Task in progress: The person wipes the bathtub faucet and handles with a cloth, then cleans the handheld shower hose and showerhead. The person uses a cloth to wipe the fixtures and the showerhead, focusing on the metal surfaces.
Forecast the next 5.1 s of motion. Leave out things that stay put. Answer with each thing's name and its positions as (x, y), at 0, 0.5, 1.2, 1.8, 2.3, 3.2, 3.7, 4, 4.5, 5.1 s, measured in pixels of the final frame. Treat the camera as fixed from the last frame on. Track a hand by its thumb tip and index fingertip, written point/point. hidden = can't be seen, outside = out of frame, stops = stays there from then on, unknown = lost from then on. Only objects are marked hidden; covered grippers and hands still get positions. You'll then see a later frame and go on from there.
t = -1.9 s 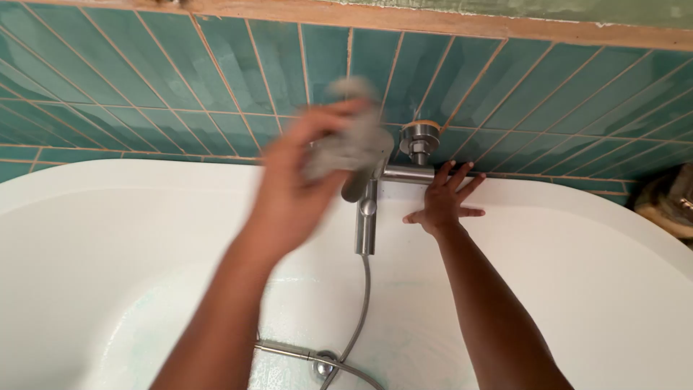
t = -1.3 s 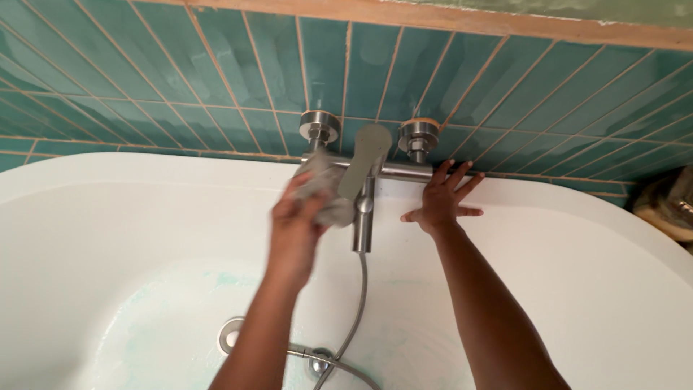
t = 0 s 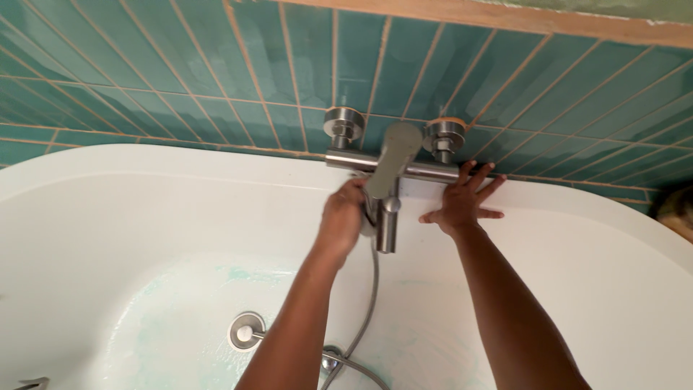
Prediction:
grey cleaning cloth: (366, 211) (345, 185) (334, 113) (374, 90) (357, 83) (352, 113) (328, 162) (338, 165) (324, 124) (328, 148)
left hand: (352, 190)/(372, 188) (322, 176)/(341, 167) (351, 149)/(357, 127) (358, 148)/(358, 136) (338, 131)/(343, 120) (361, 135)/(353, 113) (334, 135)/(335, 129) (322, 142)/(319, 134) (336, 118)/(322, 118) (329, 122)/(326, 125)

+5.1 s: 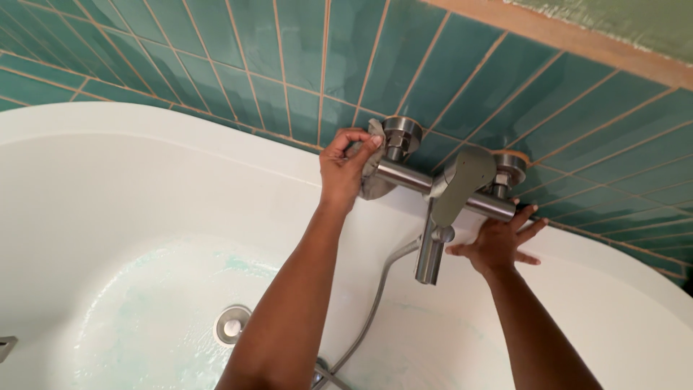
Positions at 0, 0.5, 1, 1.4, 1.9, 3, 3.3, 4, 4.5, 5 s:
grey cleaning cloth: (371, 163) (368, 157) (364, 136) (380, 130) (363, 139) (372, 172) (374, 184) (364, 160) stops
left hand: (380, 137)/(374, 139) (375, 142)/(368, 141) (380, 133)/(366, 131) (383, 133)/(371, 126) (376, 139)/(365, 136) (382, 152)/(372, 148) (375, 157)/(372, 153) (369, 143)/(362, 143) (373, 141)/(366, 140) (377, 144)/(368, 143)
right hand: (443, 253)/(499, 198) (448, 252)/(501, 202) (450, 249)/(503, 200) (452, 249)/(502, 201) (450, 247)/(506, 197) (454, 242)/(506, 189) (451, 242)/(503, 186) (463, 233)/(509, 189) (467, 231)/(507, 187) (462, 235)/(503, 189)

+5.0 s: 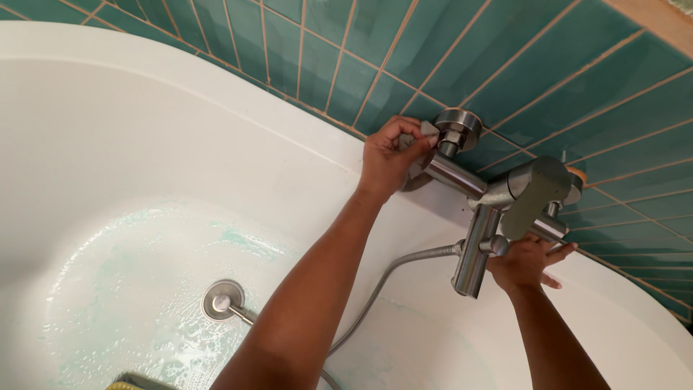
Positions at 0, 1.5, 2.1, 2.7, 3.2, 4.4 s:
grey cleaning cloth: (418, 157) (428, 178) (422, 102) (421, 110) (420, 117) (445, 187)
left hand: (432, 140)/(424, 138) (430, 149)/(428, 146) (482, 136)/(483, 136) (473, 139)/(480, 135) (466, 144)/(474, 143) (448, 152)/(441, 149)
right hand: (477, 251)/(531, 214) (465, 257)/(535, 218) (456, 258)/(529, 218) (458, 260)/(530, 220) (458, 260)/(528, 217) (455, 260)/(544, 221)

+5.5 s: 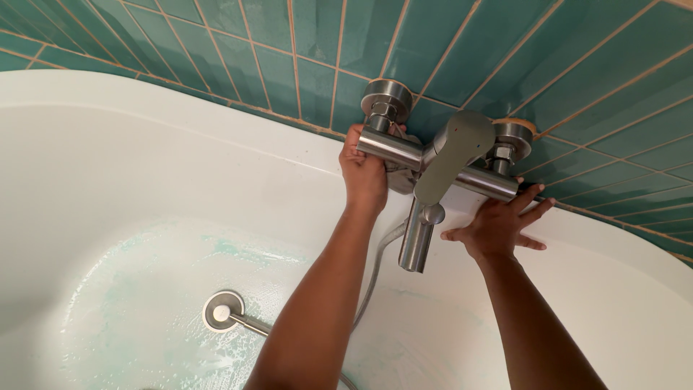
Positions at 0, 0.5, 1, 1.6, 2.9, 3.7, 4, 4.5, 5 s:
grey cleaning cloth: (400, 173) (404, 175) (349, 163) (384, 122) (375, 121) (389, 168) (392, 170) (397, 172) (383, 172)
left hand: (387, 132)/(383, 132) (396, 131)/(388, 132) (329, 121)/(328, 127) (402, 121)/(388, 109) (396, 113)/(370, 111) (369, 108)/(382, 123) (366, 109)/(382, 122) (367, 114)/(388, 128) (366, 119)/(372, 135)

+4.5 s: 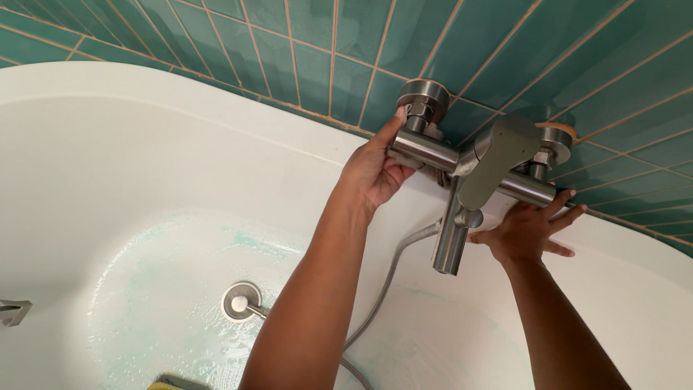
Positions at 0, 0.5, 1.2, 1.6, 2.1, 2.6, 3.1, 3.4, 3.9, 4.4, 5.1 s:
grey cleaning cloth: (424, 169) (411, 168) (360, 104) (410, 158) (403, 171) (403, 171) (403, 171) (403, 171) (375, 302) (590, 131) (535, 140)
left hand: (398, 111)/(416, 125) (397, 115)/(401, 131) (423, 122)/(417, 122) (400, 136)/(401, 131) (389, 201)/(383, 133) (397, 202)/(387, 132) (391, 210)/(379, 148) (387, 203)/(383, 148) (395, 204)/(374, 153) stops
right hand: (462, 238)/(542, 178) (461, 238)/(538, 179) (462, 233)/(536, 180) (456, 226)/(522, 180) (454, 230)/(533, 176) (453, 231)/(528, 186) (408, 197)/(446, 208) (384, 215)/(407, 199) (406, 296)/(421, 295) (526, 153)/(537, 143) (514, 142)/(539, 140)

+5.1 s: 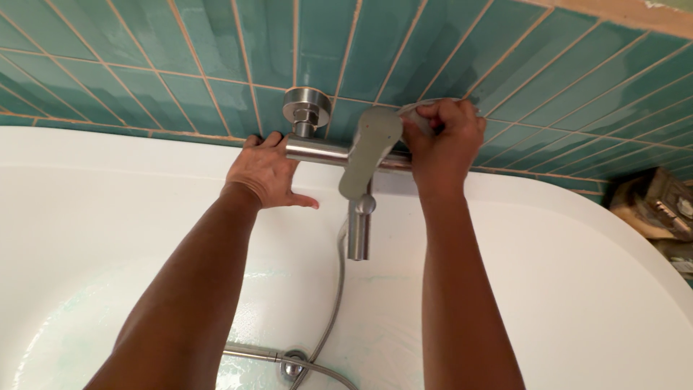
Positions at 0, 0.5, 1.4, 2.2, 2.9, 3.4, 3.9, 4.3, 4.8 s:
grey cleaning cloth: (424, 114) (428, 112) (424, 176) (400, 178) (399, 175) (397, 184) (400, 96) (404, 89) (403, 88)
right hand: (404, 122)/(422, 114) (405, 112)/(439, 120) (445, 111)/(433, 120) (456, 115)/(420, 123) (442, 128)/(415, 124) (429, 146)/(413, 137) (391, 146)/(394, 144) (400, 137)/(404, 129) (416, 125)/(407, 115)

